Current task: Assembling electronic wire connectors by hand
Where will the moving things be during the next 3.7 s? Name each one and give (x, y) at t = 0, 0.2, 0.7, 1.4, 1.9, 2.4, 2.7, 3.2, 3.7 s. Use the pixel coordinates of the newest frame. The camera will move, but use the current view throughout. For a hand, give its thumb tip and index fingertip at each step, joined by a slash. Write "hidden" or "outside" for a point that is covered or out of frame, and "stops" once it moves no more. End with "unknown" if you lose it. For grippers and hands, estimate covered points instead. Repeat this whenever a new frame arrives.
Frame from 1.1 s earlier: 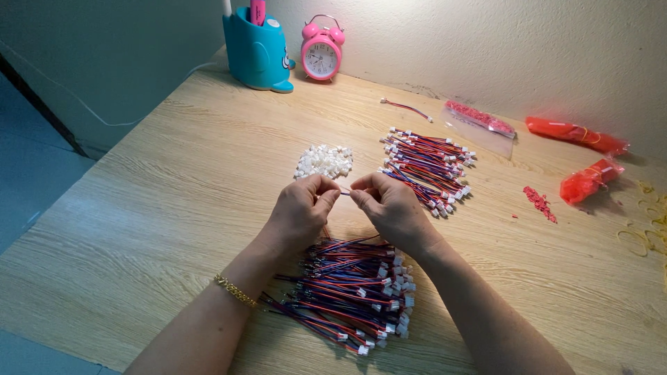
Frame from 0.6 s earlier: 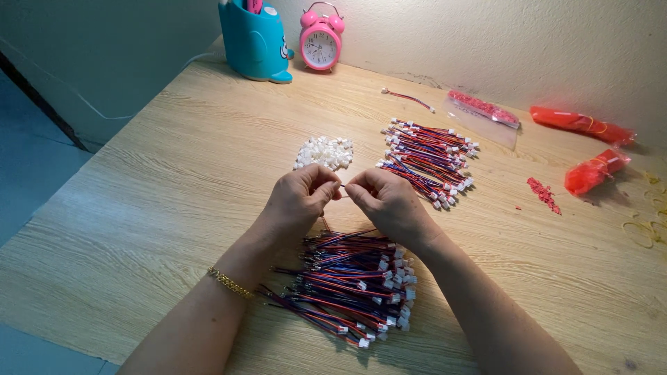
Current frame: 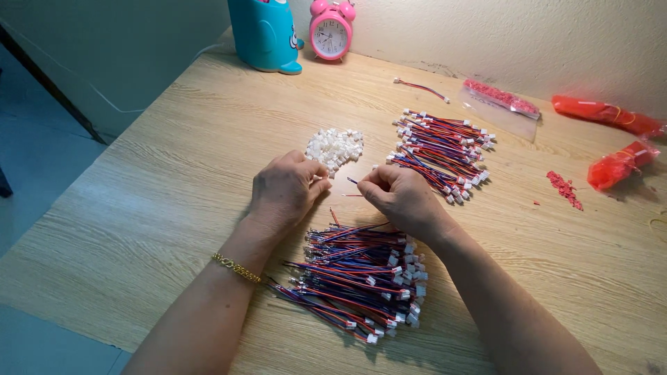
left hand: (328, 182)/(324, 177) (330, 182)/(327, 177) (349, 182)/(347, 169) (342, 172)/(345, 168) (342, 180)/(346, 171) (341, 177)/(345, 172) (344, 180)/(347, 173) stops

